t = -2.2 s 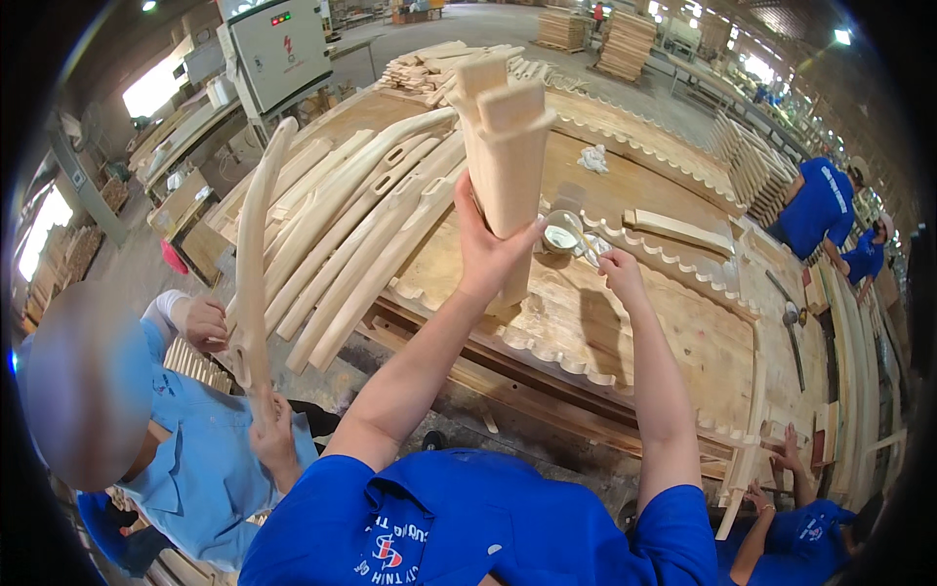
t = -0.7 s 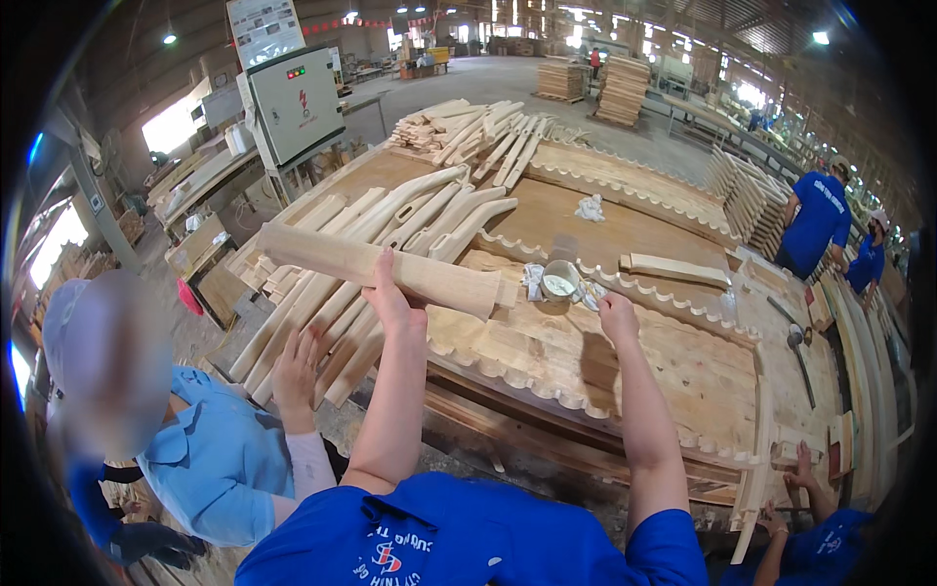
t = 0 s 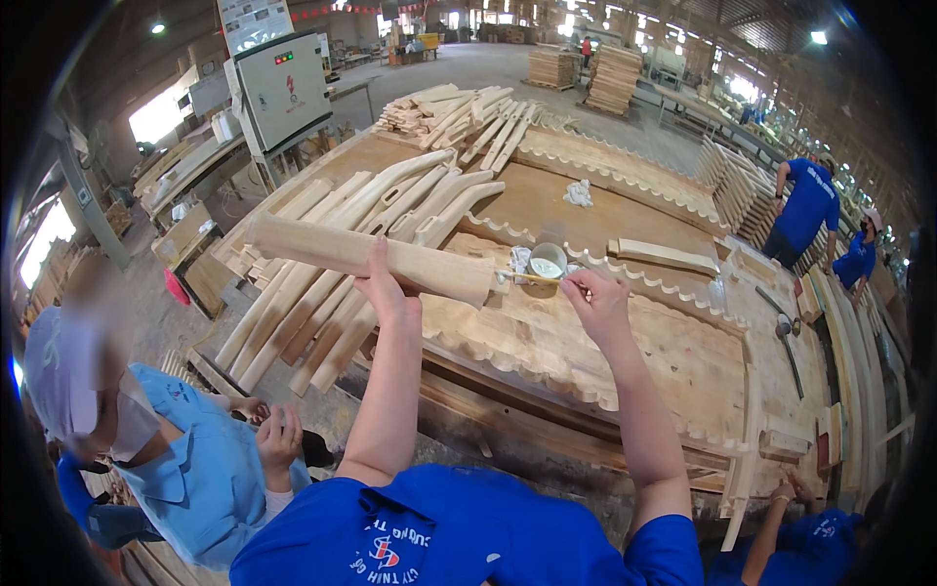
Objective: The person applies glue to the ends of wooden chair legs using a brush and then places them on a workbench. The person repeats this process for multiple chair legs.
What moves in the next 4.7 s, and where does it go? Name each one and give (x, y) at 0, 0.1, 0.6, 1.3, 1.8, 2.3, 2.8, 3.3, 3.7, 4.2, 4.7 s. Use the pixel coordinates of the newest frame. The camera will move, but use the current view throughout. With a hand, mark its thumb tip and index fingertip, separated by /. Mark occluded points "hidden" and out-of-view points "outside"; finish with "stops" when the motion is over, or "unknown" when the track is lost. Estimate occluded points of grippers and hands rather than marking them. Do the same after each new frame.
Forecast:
bunch of flat wooden slats with tenons: (378, 259) (379, 261) (370, 259) (374, 245) (338, 221) (330, 245) (330, 241) (323, 258) (322, 255) (313, 250) (312, 244)
thin glue brush: (539, 278) (539, 274) (537, 276) (533, 283) (503, 293) (504, 263) (540, 282) (520, 314) (507, 306) (493, 308) (481, 311)
left hand: (382, 239)/(369, 257) (380, 240)/(369, 258) (372, 237)/(362, 254) (376, 224)/(366, 239) (349, 208)/(330, 225) (337, 225)/(326, 240) (309, 238)/(327, 225) (271, 276)/(309, 196) (268, 271)/(295, 192) (254, 266)/(284, 188) (261, 266)/(287, 186)
right hand: (566, 286)/(569, 285) (564, 285)/(568, 285) (565, 285)/(570, 286) (548, 291)/(556, 293) (517, 293)/(527, 298) (529, 269)/(532, 270) (562, 291)/(565, 293) (556, 320)/(558, 327) (537, 322)/(542, 325) (526, 322)/(530, 324) (508, 325)/(514, 328)

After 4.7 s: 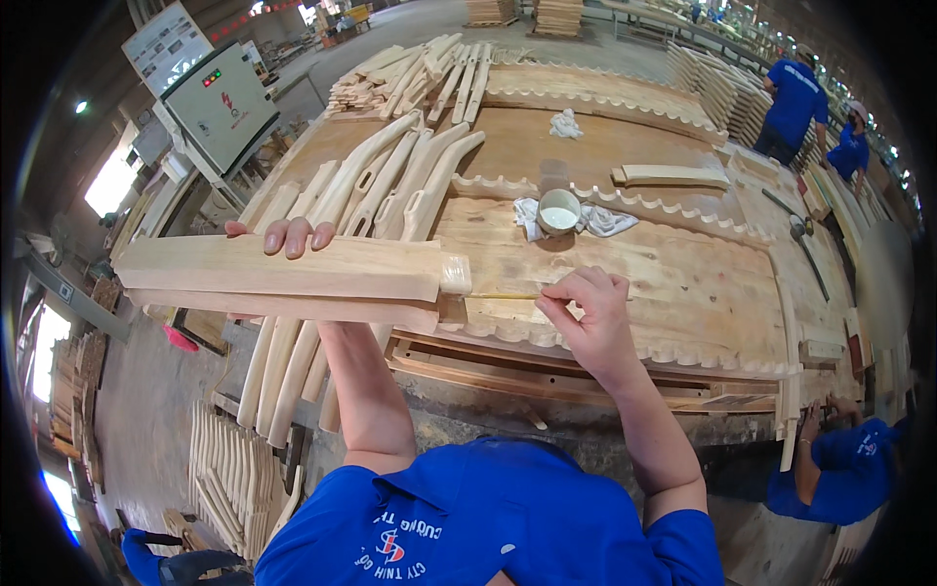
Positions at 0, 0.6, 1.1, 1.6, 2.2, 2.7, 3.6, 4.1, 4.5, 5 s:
bunch of flat wooden slats with tenons: (290, 278) (290, 258) (515, 175) (816, 337) (790, 346) (786, 386) stops
thin glue brush: (509, 296) (498, 289) (701, 346) (797, 537) (785, 567) (823, 425) (587, 310) (649, 317) (653, 285) (540, 238)
long curved wooden chair leg: hidden hidden hidden hidden hidden (402, 257) (319, 288) (318, 273) (405, 292) (455, 302)
left hand: (240, 329)/(236, 226) (238, 304)/(241, 209) (465, 137)/(480, 131) (817, 284)/(807, 294) (789, 315)/(768, 311) (600, 206)/(589, 178) (314, 390)/(315, 365) (276, 405)/(271, 353) (326, 424)/(323, 362) (399, 462)/(402, 414)
right hand: (544, 305)/(552, 307) (531, 305)/(536, 303) (722, 379)/(728, 371) (780, 553)/(782, 555) (767, 578)/(768, 579) (811, 444)/(809, 438) (588, 303)/(588, 305) (657, 302)/(653, 304) (632, 282)/(629, 279) (516, 243)/(513, 246)

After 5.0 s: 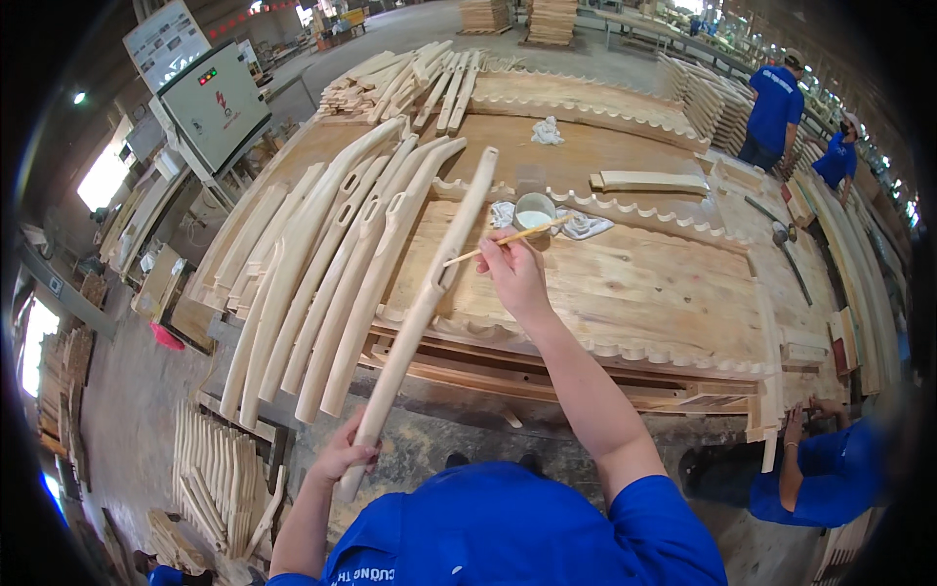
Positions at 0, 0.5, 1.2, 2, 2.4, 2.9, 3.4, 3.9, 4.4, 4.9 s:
thin glue brush: (508, 239) (447, 287) (471, 242) (546, 261) (589, 265) (591, 279) (575, 323) (577, 394) (558, 243) hidden
long curved wooden chair leg: (427, 300) (427, 298) (431, 293) (392, 269) (397, 274) (403, 229) (418, 241) (389, 292) stops
left hand: (373, 456)/(377, 410) (373, 458)/(379, 416) (364, 453)/(385, 426) (325, 420)/(315, 370) (335, 414)/(322, 365) (359, 427)/(343, 402) (335, 387)/(318, 382) (218, 383)/(213, 375) (189, 458)/(190, 455) (369, 576)/(362, 571)
right hand: (485, 243)/(483, 247) (439, 286)/(450, 288) (456, 253)/(458, 263) (538, 254)/(533, 258) (568, 260)/(561, 267) (576, 275)/(574, 277) (576, 306)/(571, 309) (598, 366)/(592, 377) (554, 256)/(569, 260) (521, 216)/(515, 226)

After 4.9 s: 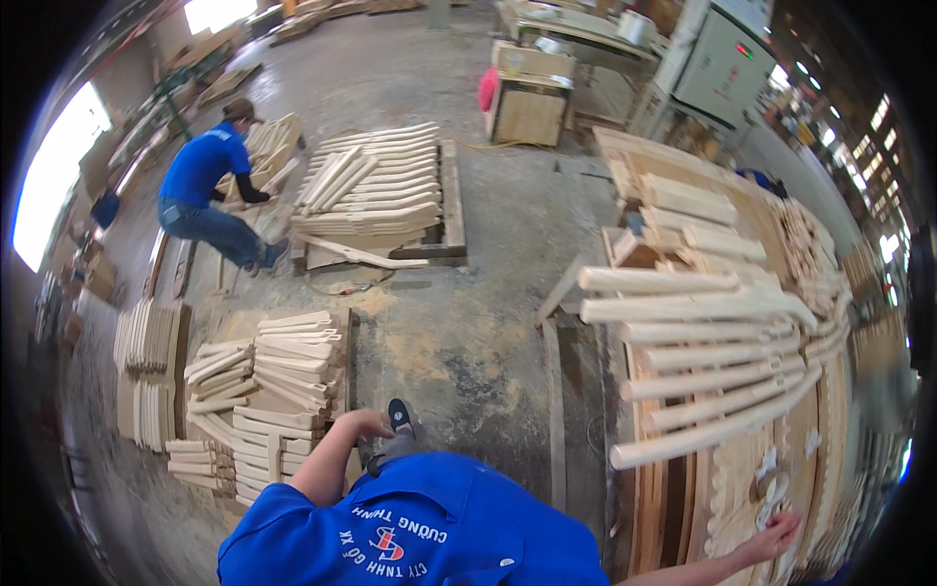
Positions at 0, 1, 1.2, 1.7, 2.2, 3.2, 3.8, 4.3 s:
left hand: (390, 433)/(387, 416) (320, 266)/(315, 262) (318, 243)/(313, 242) (314, 193)/(312, 191) (299, 192)/(298, 191) (321, 183)/(317, 191) (327, 177)/(329, 192) (332, 182)/(333, 187)
right hand: (794, 511)/(786, 506) (440, 151)/(444, 151) (419, 141)/(424, 142) (385, 146)/(388, 153) (343, 175)/(349, 181) (363, 185)/(363, 198) (352, 181)/(350, 193) (354, 188)/(351, 197)

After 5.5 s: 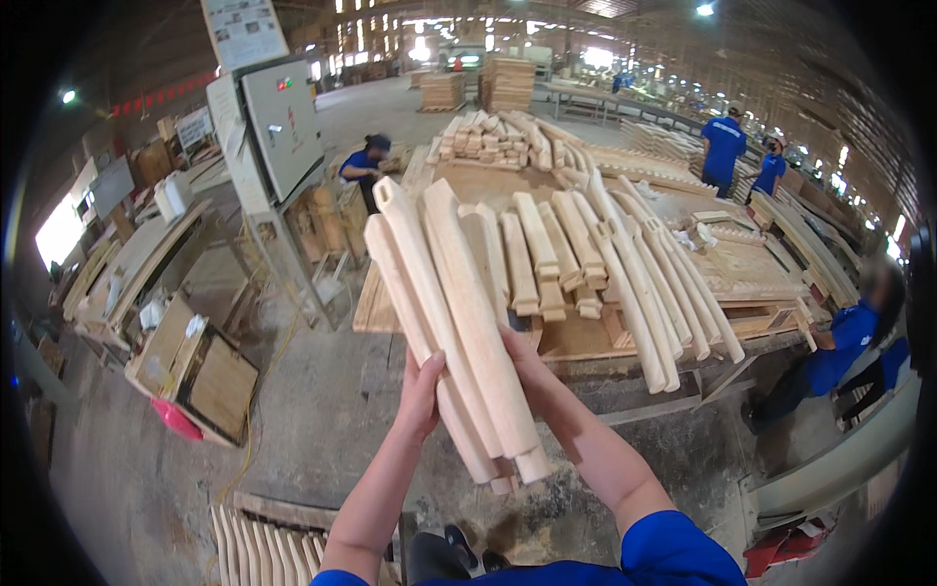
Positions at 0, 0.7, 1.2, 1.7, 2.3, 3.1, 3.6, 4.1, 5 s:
bundle of short wooden chair legs: (454, 330) (475, 245) (485, 239) (492, 249) (499, 237) stops
short wooden chair leg with slot: (483, 325) (485, 252) (494, 243) (506, 243) (700, 269) (797, 356) (780, 316) (754, 310) (782, 285)
left hand: (441, 354)/(429, 332) (443, 241)/(443, 242) (463, 225)/(457, 220) (445, 231)/(441, 228) (685, 297)/(669, 259) (795, 351)/(802, 369) (786, 333)/(777, 322) (768, 321)/(749, 316) (715, 355)/(695, 329)
right hand: (495, 324)/(472, 330) (506, 245)/(520, 245) (519, 250)/(533, 245) (532, 287)/(535, 297) (708, 392)/(677, 370) (784, 478)/(778, 471) (795, 410)/(788, 406) (783, 344)/(770, 340) (786, 325)/(774, 313)

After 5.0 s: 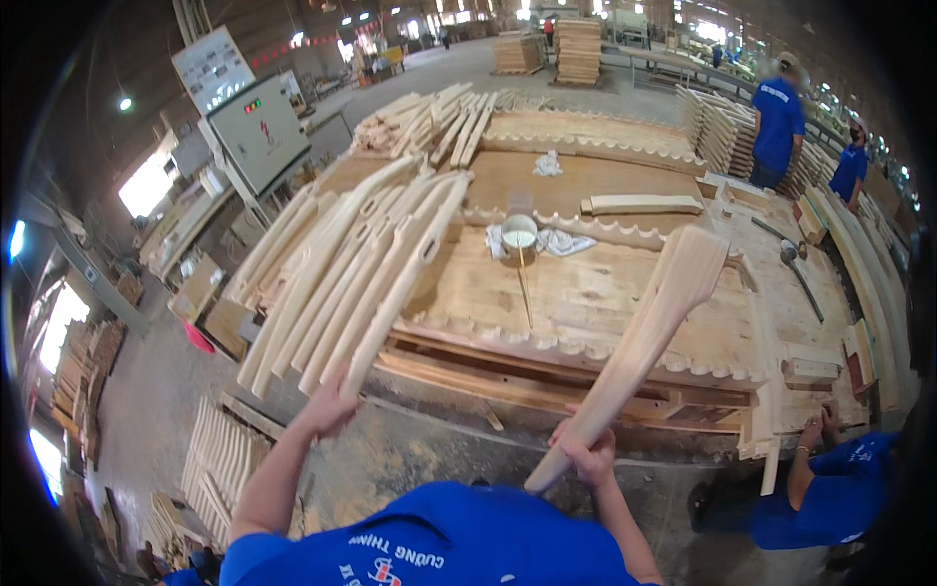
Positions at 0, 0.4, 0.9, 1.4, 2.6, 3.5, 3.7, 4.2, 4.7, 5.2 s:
thin glue brush: (524, 286) (524, 286) hidden hidden (541, 249) (545, 248) (539, 245) (542, 246) (529, 246) (483, 257)
long curved wooden chair leg: (407, 275) (415, 305) (402, 257) (359, 238) (342, 265) stops
short wooden chair leg with slot: (632, 359) (666, 384) (531, 363) (507, 350) (421, 363) (424, 352) (426, 357) stops
left hand: (353, 406)/(346, 364) (395, 444)/(383, 411) (374, 399)/(359, 366) (315, 336)/(305, 301) (431, 377)/(416, 342) (431, 367)/(428, 358) (430, 381)/(428, 370) (427, 372)/(439, 374) (435, 364)/(446, 369) (433, 363)/(448, 369)
right hand: (565, 445)/(568, 406) (577, 456)/(584, 417) (533, 452)/(543, 413) (501, 434)/(516, 394) (544, 264)/(547, 265) (554, 255)/(559, 259) (553, 255)/(556, 257) (552, 257)/(556, 255) (537, 254)/(538, 256) (500, 258)/(508, 262)

